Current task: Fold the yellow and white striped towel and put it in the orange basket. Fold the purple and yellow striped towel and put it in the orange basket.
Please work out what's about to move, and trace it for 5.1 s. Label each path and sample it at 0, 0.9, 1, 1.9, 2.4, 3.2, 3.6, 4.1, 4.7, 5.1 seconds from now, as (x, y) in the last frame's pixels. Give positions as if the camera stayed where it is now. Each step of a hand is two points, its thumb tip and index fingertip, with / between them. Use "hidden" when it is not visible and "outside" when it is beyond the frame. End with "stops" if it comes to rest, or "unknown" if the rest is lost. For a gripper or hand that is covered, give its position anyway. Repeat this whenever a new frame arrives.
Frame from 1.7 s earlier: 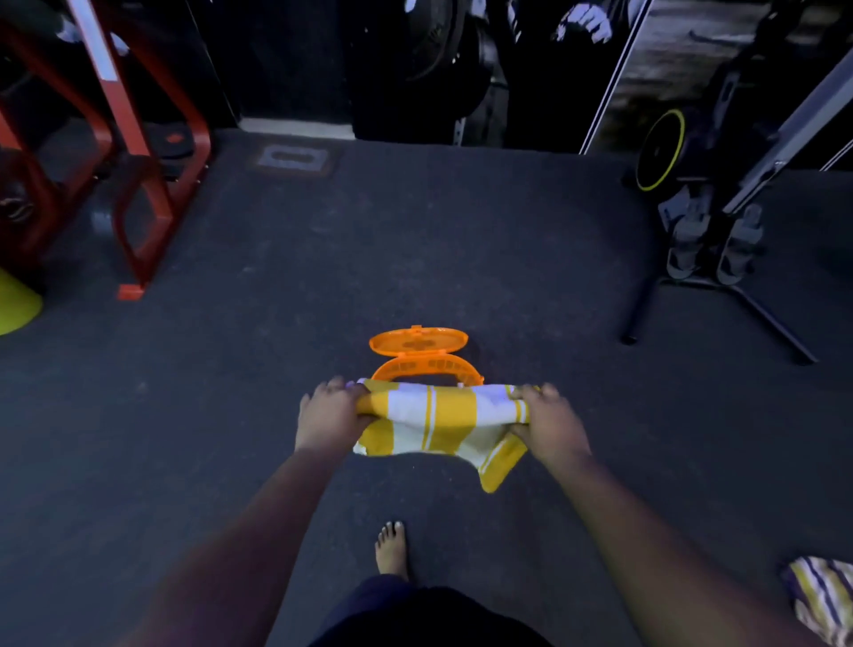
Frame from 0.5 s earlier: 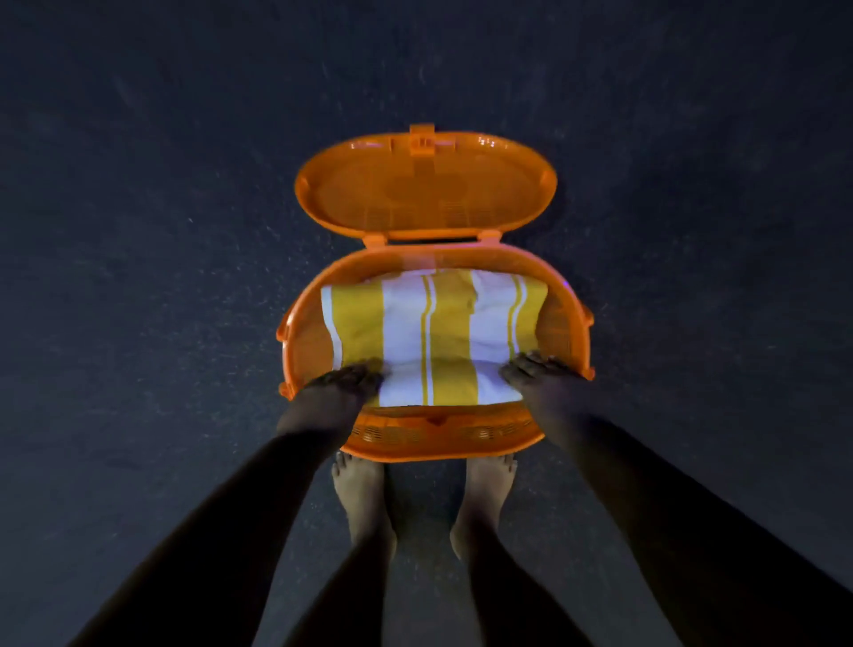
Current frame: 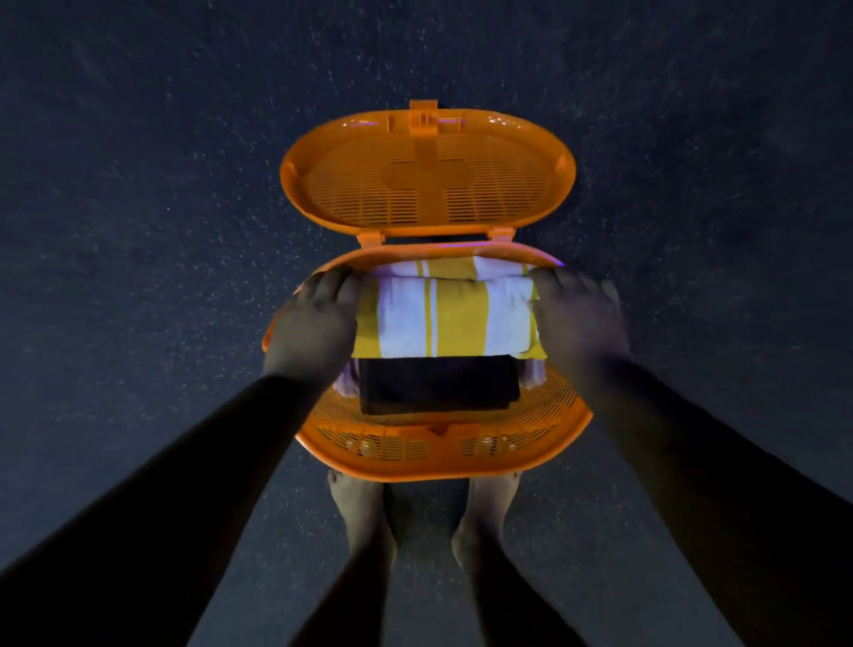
yellow and white striped towel: (443, 312) (439, 314) (439, 314) (458, 340) stops
left hand: (339, 309)/(346, 268) (429, 338)/(411, 285) (430, 340)/(411, 286) unknown
right hand: (546, 302)/(544, 277) (455, 332)/(477, 283) (453, 332)/(475, 285) unknown

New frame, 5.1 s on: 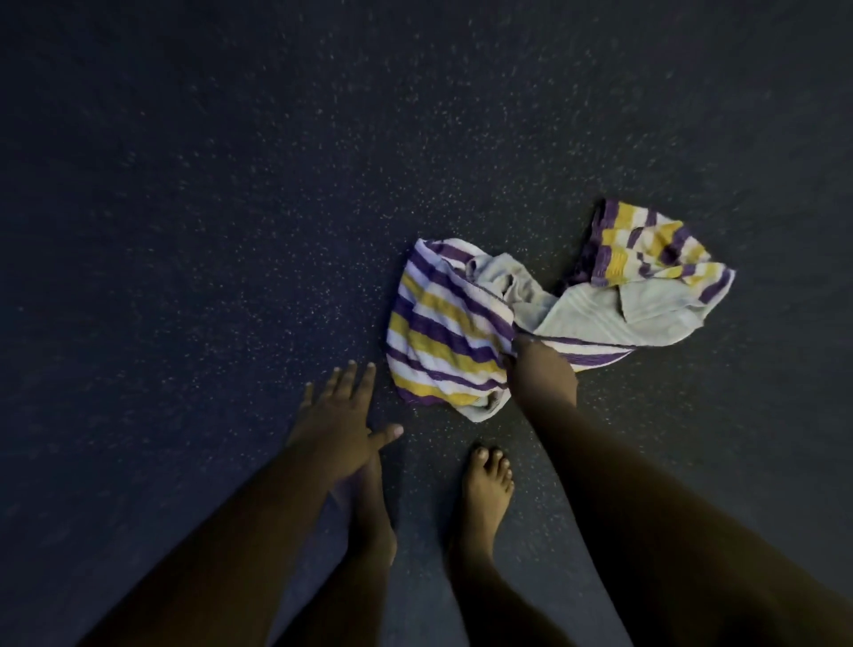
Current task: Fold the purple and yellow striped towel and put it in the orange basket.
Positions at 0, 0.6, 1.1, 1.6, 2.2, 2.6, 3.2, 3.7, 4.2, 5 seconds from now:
purple and yellow striped towel: (473, 336) outside hidden hidden hidden hidden hidden hidden hidden hidden
white towel: (593, 311) (637, 468) hidden hidden hidden hidden hidden hidden hidden hidden

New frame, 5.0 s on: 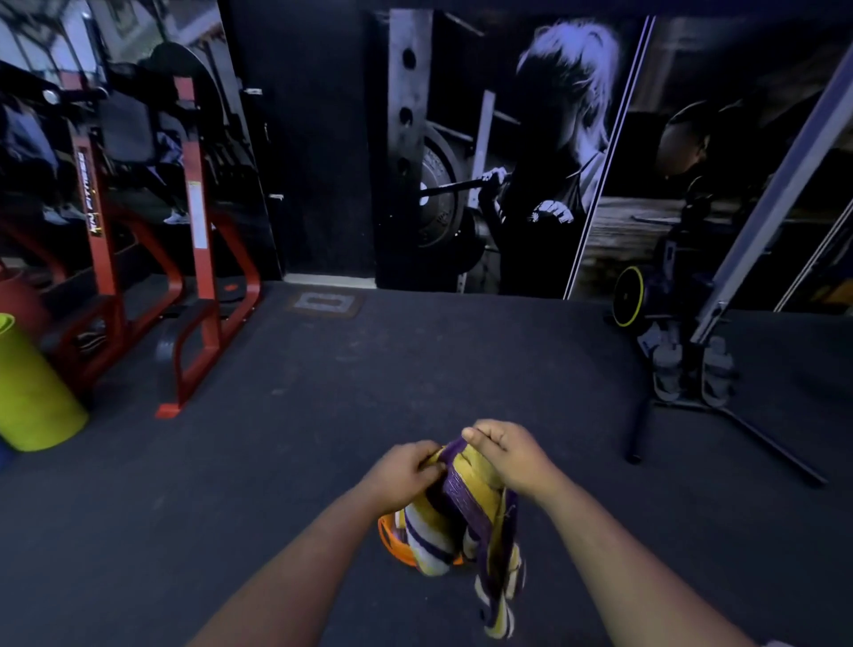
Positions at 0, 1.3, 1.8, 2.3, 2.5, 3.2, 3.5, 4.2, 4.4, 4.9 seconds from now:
purple and yellow striped towel: (469, 510) (472, 510) (421, 484) (410, 523) (423, 528) (443, 504) (443, 547) (432, 549) (432, 560) (430, 579)
left hand: (440, 469)/(438, 470) (410, 450)/(423, 440) (349, 447)/(352, 443) (350, 416)/(359, 420) (364, 443)/(368, 437) (365, 448)/(366, 452) (370, 451)/(374, 459) (394, 465)/(395, 453) (402, 466)/(395, 452) (431, 472)/(415, 441)
right hand: (465, 433)/(491, 456) (509, 447)/(517, 429) (491, 415)/(476, 415) (523, 429)/(515, 428) (507, 437)/(512, 441) (536, 421)/(533, 430) (533, 433)/(531, 451) (484, 456)/(478, 455) (461, 462)/(455, 457) (441, 465)/(448, 451)

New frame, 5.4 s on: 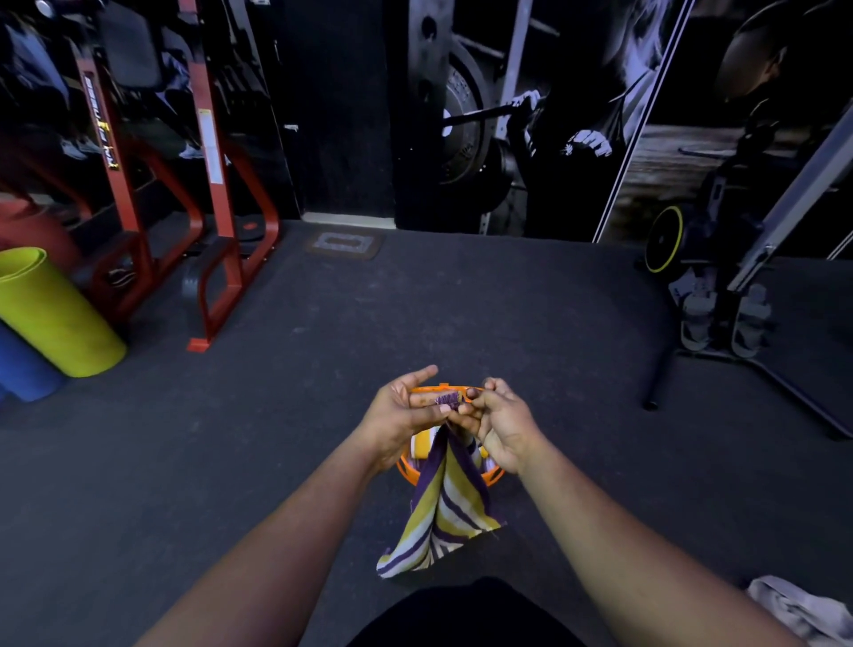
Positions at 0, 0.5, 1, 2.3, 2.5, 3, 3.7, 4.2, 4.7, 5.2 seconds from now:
purple and yellow striped towel: (441, 502) (439, 487) (431, 474) (443, 426) (443, 428) (417, 422) (445, 403) (438, 408) (445, 427) (442, 425)
left hand: (446, 412)/(432, 370) (421, 387)/(423, 344) (386, 402)/(393, 388) (417, 363)/(425, 351) (408, 409)/(415, 392) (408, 365)/(413, 356) (414, 360)/(414, 363) (392, 330)/(382, 343) (385, 335)/(358, 320) (390, 360)/(370, 327)
right hand: (471, 405)/(482, 388) (449, 456)/(473, 453) (515, 410)/(530, 405) (543, 308)/(531, 312) (551, 311)/(553, 316) (486, 380)/(478, 381) (520, 345)/(512, 333) (502, 372)/(497, 361) (523, 351)/(531, 348) (527, 372)/(534, 345)

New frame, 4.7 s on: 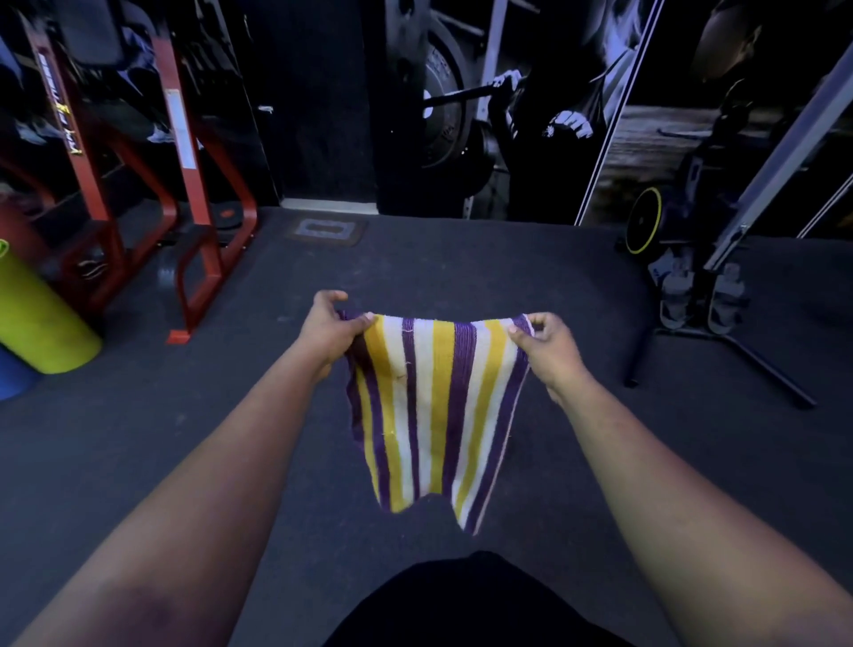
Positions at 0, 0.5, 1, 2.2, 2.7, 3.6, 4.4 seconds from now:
purple and yellow striped towel: (435, 407) (432, 405) (436, 398) (433, 396) (436, 342) (445, 392) (479, 381)
left hand: (372, 317)/(344, 303) (378, 342)/(356, 309) (364, 356)/(367, 340) (362, 329)/(358, 323) (391, 312)/(384, 297) (382, 344)/(356, 335) (403, 351)/(397, 343)
right hand: (510, 329)/(518, 326) (514, 350)/(520, 323) (520, 350)/(507, 325) (531, 319)/(522, 320) (502, 320)/(501, 307) (508, 358)/(534, 345) (539, 376)/(543, 367)

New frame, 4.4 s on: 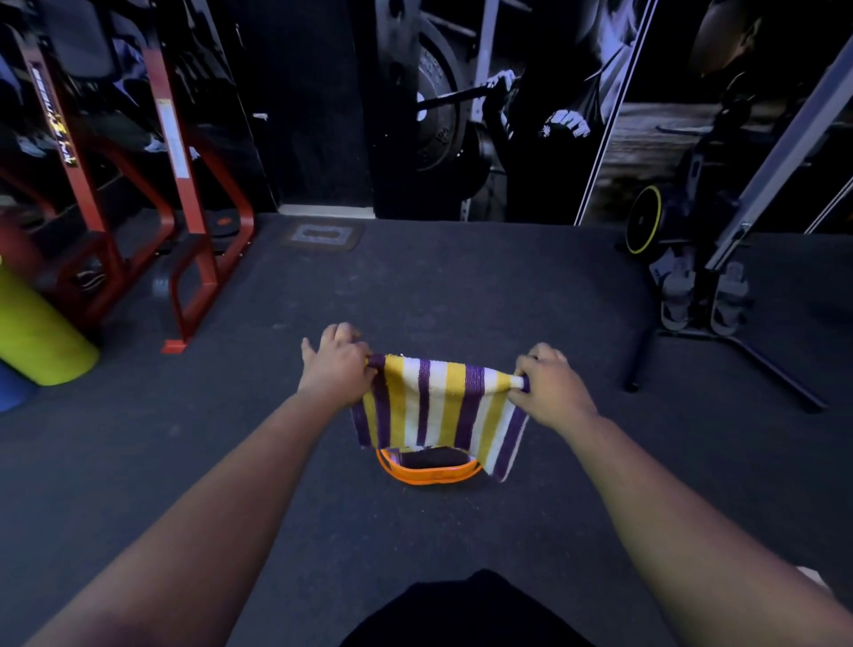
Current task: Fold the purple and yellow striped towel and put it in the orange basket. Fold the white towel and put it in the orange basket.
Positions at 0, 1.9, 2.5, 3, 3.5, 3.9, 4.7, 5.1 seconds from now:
left hand: (371, 369)/(366, 360) (423, 446)/(417, 433) (431, 438)/(420, 424) (434, 430)/(423, 418) (462, 393)/(453, 377) (520, 401)/(526, 376) (806, 508)/(816, 472) (839, 500)/(838, 477)
right hand: (514, 394)/(517, 384) (447, 438)/(448, 432) (439, 437)/(448, 421) (442, 429)/(450, 416) (479, 400)/(498, 394) (548, 411)/(582, 416) (850, 535)/outside outside

